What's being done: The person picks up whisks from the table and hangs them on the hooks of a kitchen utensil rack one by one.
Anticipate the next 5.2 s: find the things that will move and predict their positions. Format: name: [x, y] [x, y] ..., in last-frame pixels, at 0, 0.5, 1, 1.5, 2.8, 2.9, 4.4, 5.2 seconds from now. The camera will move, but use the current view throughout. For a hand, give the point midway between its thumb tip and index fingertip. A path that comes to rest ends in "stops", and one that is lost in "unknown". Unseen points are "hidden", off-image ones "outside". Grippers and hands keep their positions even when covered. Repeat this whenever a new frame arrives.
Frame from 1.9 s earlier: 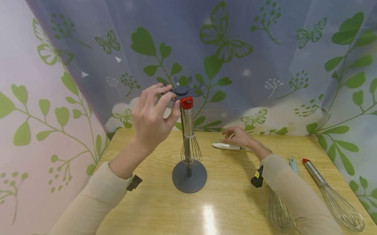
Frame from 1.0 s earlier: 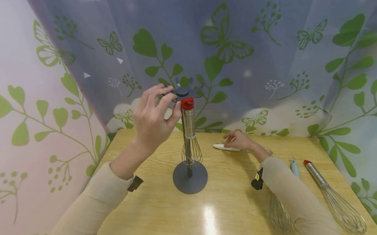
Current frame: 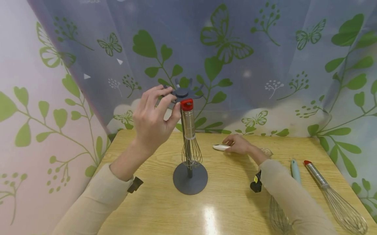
white-handled whisk: [239, 149] [239, 150] [239, 150] [238, 149] [235, 145] [234, 146] [228, 143] [225, 143]
right hand: [222, 145] [222, 147] [221, 146] [221, 144] [220, 136] [219, 135] [216, 130] [214, 129]

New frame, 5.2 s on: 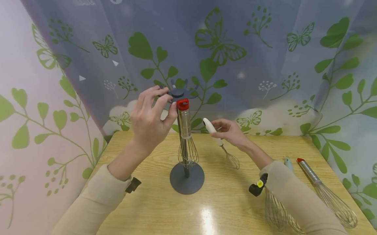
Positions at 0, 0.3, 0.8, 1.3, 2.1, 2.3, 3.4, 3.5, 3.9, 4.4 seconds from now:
white-handled whisk: [220, 143] [219, 142] [216, 142] [213, 141] [209, 141] [209, 140] [208, 134] [208, 133] [208, 129] [208, 127]
right hand: [210, 129] [210, 128] [209, 128] [207, 127] [206, 126] [206, 126] [207, 118] [207, 118] [207, 115] [206, 113]

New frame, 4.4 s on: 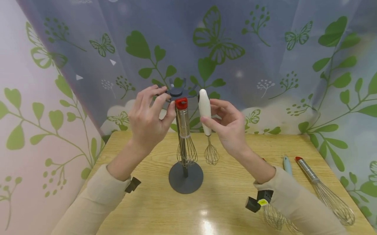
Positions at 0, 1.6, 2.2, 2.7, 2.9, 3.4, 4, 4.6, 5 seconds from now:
white-handled whisk: [207, 127] [210, 125] [208, 125] [206, 125] [205, 126] [202, 126] [199, 126] stops
right hand: [205, 112] [204, 110] [202, 110] [200, 111] [199, 112] stops

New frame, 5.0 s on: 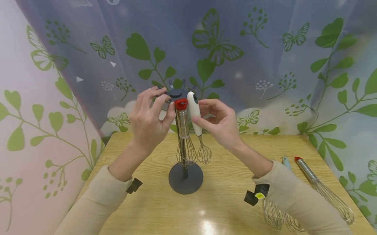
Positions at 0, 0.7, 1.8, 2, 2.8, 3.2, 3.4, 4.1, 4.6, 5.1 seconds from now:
white-handled whisk: [197, 127] [187, 142] stops
right hand: [196, 112] [201, 102] [196, 90] [193, 90] [194, 92] [195, 95] [196, 96] [199, 100] [197, 104] [197, 106]

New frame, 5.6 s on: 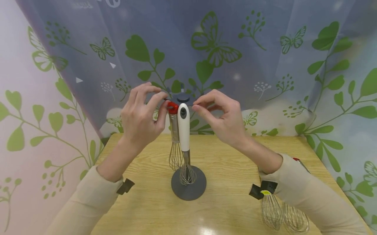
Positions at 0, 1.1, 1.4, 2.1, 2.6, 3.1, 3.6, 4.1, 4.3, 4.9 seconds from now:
left hand: [167, 99] [168, 105] stops
right hand: [195, 108] [195, 109] [195, 108] [211, 116] [222, 125] [231, 130] [238, 139] [245, 144] [247, 146] [255, 149]

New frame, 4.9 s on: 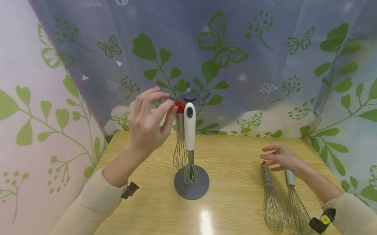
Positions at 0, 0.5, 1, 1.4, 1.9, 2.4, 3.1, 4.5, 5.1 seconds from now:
steel whisk with red cap: [270, 193] [270, 193] [270, 193] [270, 193] [270, 193] [270, 193] [271, 193] [269, 191] [266, 187]
right hand: [259, 150] [264, 154] [265, 157] [265, 160] [265, 163] [263, 165] [262, 167] [260, 162] [257, 159]

